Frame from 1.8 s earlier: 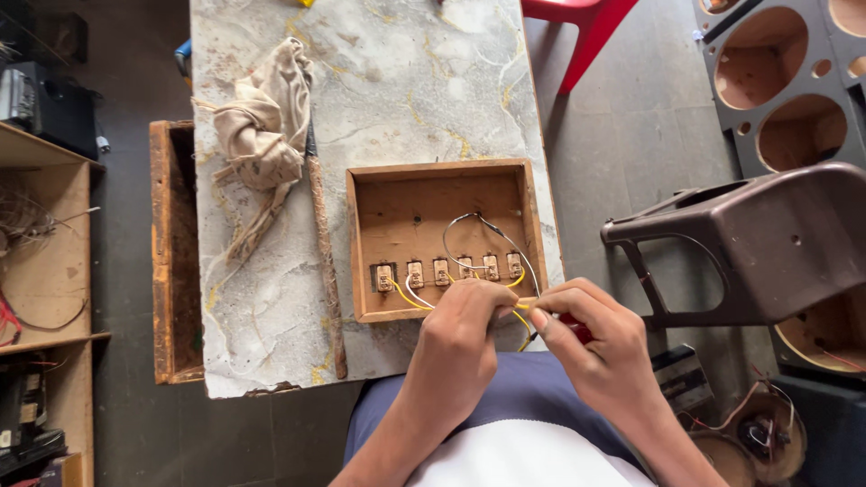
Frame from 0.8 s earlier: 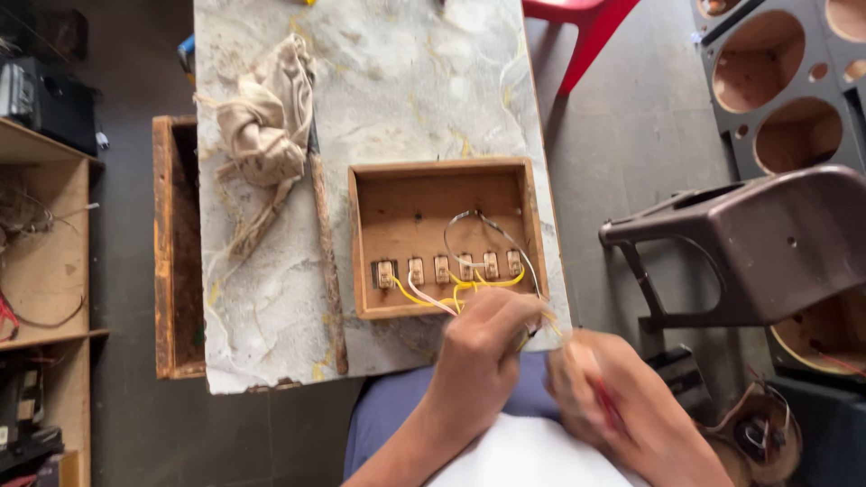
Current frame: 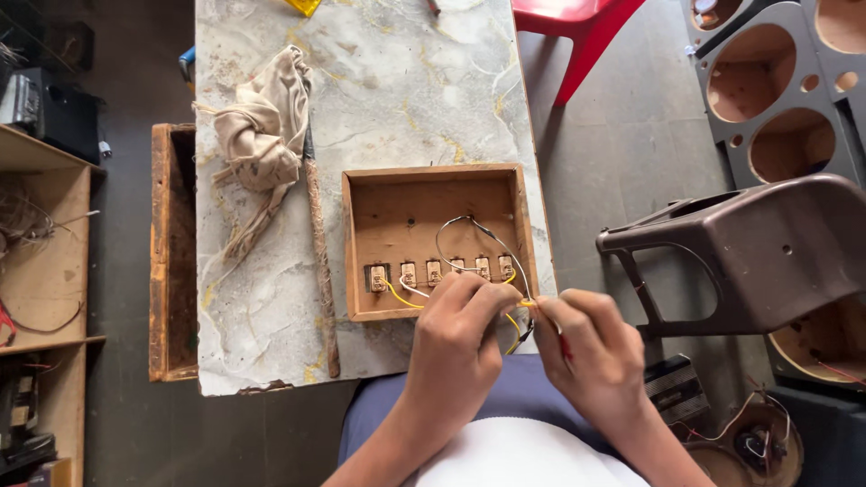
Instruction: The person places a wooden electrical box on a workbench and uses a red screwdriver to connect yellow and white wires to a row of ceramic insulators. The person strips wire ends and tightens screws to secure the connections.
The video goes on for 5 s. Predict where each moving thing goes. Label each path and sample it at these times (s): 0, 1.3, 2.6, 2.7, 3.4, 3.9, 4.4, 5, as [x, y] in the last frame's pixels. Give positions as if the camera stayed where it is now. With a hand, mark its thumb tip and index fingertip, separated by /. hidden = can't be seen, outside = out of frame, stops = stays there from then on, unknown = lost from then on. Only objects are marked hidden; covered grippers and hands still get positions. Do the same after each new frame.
red screwdriver: [566, 349] [562, 357] [560, 362] [564, 365] [563, 331] [548, 330] [586, 323] [572, 340]
yellow wire: [525, 306] [531, 304] [516, 300] [515, 295] [510, 292] [503, 283] [519, 304] [529, 310]
left hand: [489, 318]/[510, 299] [491, 315]/[517, 296] [479, 307]/[503, 290] [485, 301]/[496, 290] [511, 306]/[504, 292] [503, 298]/[494, 288] [521, 313]/[512, 311] [523, 333]/[512, 327]
right hand: [537, 315]/[550, 303] [550, 304]/[541, 318] [548, 305]/[522, 313] [555, 308]/[530, 308] [527, 315]/[523, 304] [525, 299]/[527, 282] [541, 306]/[543, 288] [542, 305]/[549, 295]

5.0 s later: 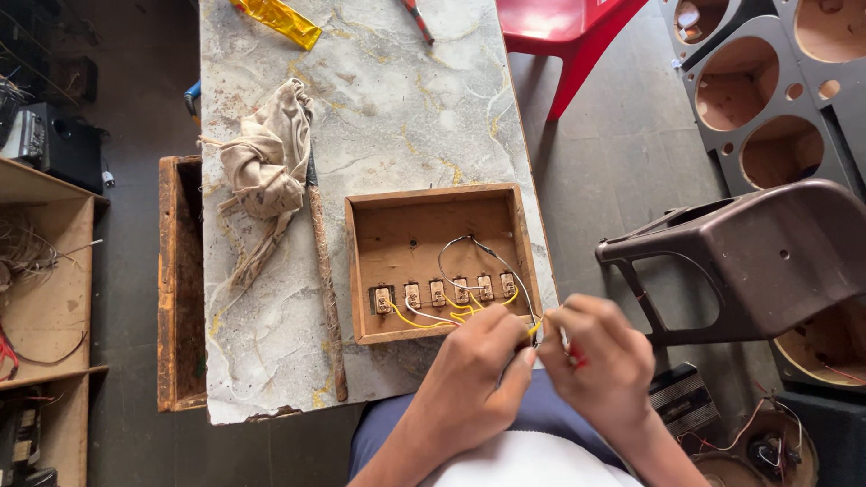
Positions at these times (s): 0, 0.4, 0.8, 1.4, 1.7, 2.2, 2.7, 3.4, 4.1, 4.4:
red screwdriver: [576, 356] [584, 377] [586, 353] [589, 350] [590, 363] [572, 332] [562, 337] [555, 319] [551, 315] [569, 341]
yellow wire: [533, 327] [526, 322] [531, 333] [469, 368] [473, 377] [482, 391] [481, 390] [480, 389] [474, 375] [471, 369]
left hand: [528, 351]/[517, 345] [518, 340]/[511, 347] [520, 346]/[512, 353] [462, 307]/[470, 298] [461, 315]/[465, 306] [473, 342]/[477, 326] [477, 351]/[484, 336] [470, 325]/[474, 318] [479, 321]/[482, 315] [467, 301]/[462, 296]
right hand: [545, 322]/[552, 312] [556, 324]/[539, 316] [551, 329]/[540, 328] [568, 307]/[556, 308] [570, 322]/[558, 327] [544, 309]/[555, 303] [534, 318]/[546, 313] [528, 299]/[535, 298] [525, 297]/[534, 296] [559, 305]/[558, 292]

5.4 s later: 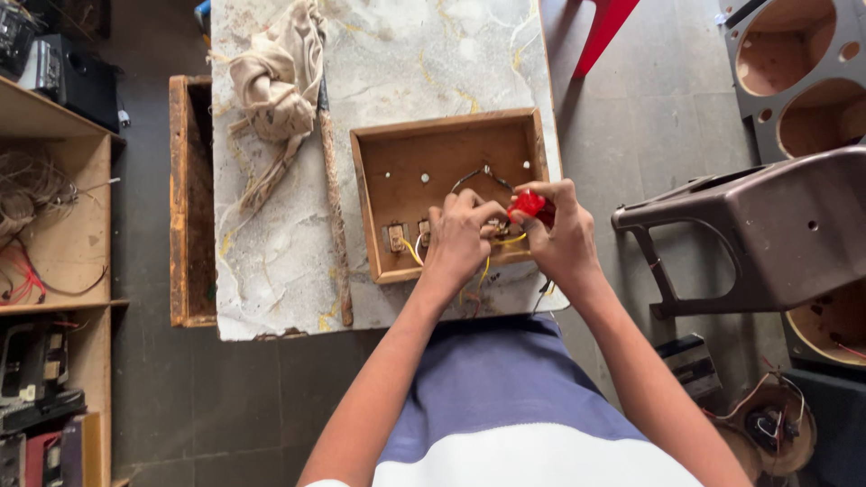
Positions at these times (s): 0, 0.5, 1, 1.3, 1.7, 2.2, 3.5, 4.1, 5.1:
red screwdriver: [528, 208] [524, 215] [518, 218] [509, 229] [518, 223] [515, 225] [515, 239] [544, 210] [559, 208]
yellow wire: [484, 271] [484, 269] [484, 265] [484, 266] [485, 269] [483, 276] hidden [504, 247] [504, 247]
left hand: [489, 230]/[502, 218] [483, 236]/[500, 224] [485, 230]/[501, 218] [489, 230]/[501, 219] [487, 232]/[498, 222] [487, 231]/[495, 222] [490, 233]/[495, 222] [396, 231]/[373, 231] [412, 240]/[393, 225]
right hand: [511, 200]/[527, 177] [512, 212]/[523, 194] [509, 214]/[519, 194] [497, 228]/[515, 206] [510, 228]/[528, 211] [508, 233]/[522, 221] [509, 242]/[515, 221] [545, 228]/[564, 217] [562, 221]/[583, 206]

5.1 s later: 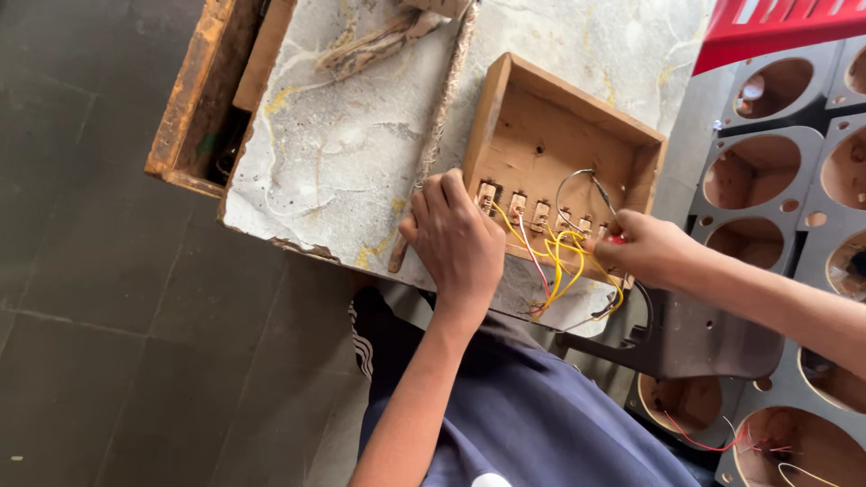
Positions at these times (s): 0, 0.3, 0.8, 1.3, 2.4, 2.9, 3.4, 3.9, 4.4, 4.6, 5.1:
red screwdriver: [613, 239] [609, 243] [606, 246] [612, 244] [623, 114] [575, 98] [587, 88] [622, 95] stops
wooden electrical box: [562, 169] [562, 171] [562, 172] [567, 168] [565, 180] [514, 196] [509, 188] [586, 186] stops
yellow wire: [571, 257] [571, 257] [571, 257] [571, 257] hidden [564, 270] [525, 303] [617, 272] [590, 250] [586, 239] [580, 236]
left hand: [469, 202]/[460, 176] [465, 203]/[459, 174] [464, 199]/[458, 173] [469, 204]/[462, 178] [523, 254]/[522, 246] [549, 294]/[529, 274] [502, 372]/[502, 367] [613, 350]/[605, 346] [567, 272]/[564, 270] [570, 231]/[578, 220] [552, 243]/[575, 218]
right hand: [595, 249]/[617, 243] [616, 256]/[611, 231] [612, 256]/[606, 228] [592, 233]/[606, 249] [595, 117]/[614, 102] [563, 100]/[580, 81] [571, 83]/[593, 61] [605, 246]/[599, 228] [585, 259]/[582, 237] [577, 253]/[573, 242] [579, 237]/[583, 225]

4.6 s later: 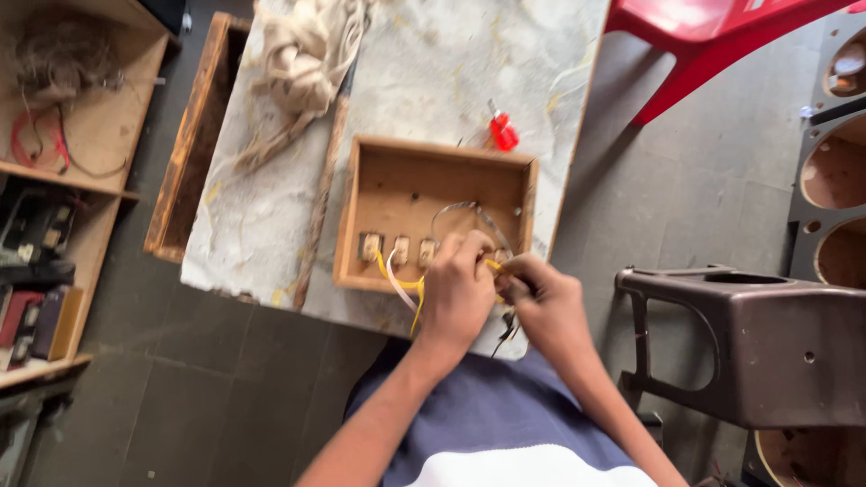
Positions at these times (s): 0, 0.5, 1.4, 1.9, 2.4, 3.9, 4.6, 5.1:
yellow wire: [492, 265] [483, 264] [495, 260] [504, 252] hidden [473, 289] [434, 297] [453, 295]
white wire with black tape: [498, 233] [498, 233] [498, 233] [498, 233] [498, 233] [498, 233] [513, 272] [524, 266]
left hand: [480, 259]/[484, 248] [472, 272]/[486, 246] [482, 273]/[490, 249] [459, 264]/[480, 248] [470, 282]/[471, 269] [517, 334]/[523, 333] [434, 359]/[435, 343] [497, 338]/[506, 324]
right hand: [511, 279]/[505, 269] [505, 264]/[501, 252] [506, 258]/[509, 253] [634, 243]/[624, 233] [486, 288]/[490, 273] [543, 338]/[546, 336] [520, 328]/[529, 333] [529, 286]/[540, 279]

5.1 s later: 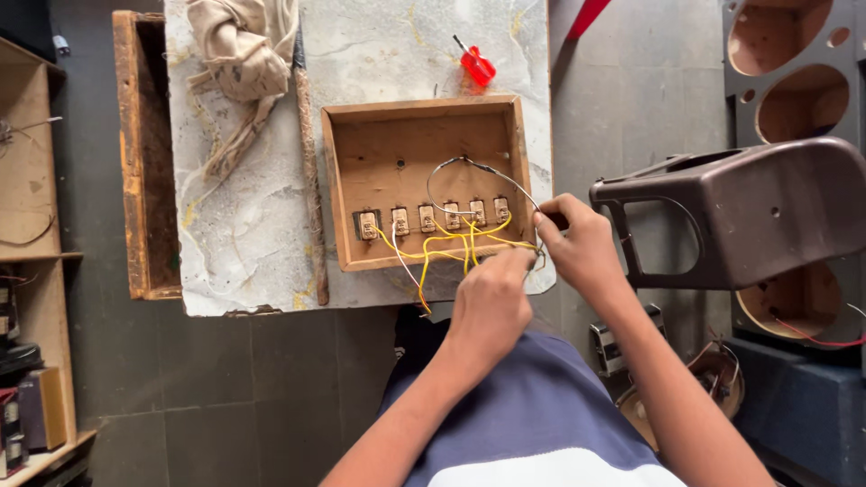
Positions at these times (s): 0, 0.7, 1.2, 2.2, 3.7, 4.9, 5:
yellow wire: [472, 248] [482, 265] [505, 292] stops
white wire with black tape: [530, 199] [532, 200] [524, 245] [519, 230] [531, 240] [517, 239] [530, 246]
left hand: [525, 275]/[530, 259] [523, 271]/[521, 277] [518, 306]/[495, 288] [509, 275]/[521, 272] [504, 241]/[497, 250] [505, 283]/[516, 285] [507, 280]/[515, 283]
right hand: [535, 218]/[543, 209] [523, 205]/[528, 178] [522, 286]/[506, 280] [524, 253]/[504, 241] [534, 259]/[554, 270] [556, 255]/[543, 232] [549, 272]/[543, 254]

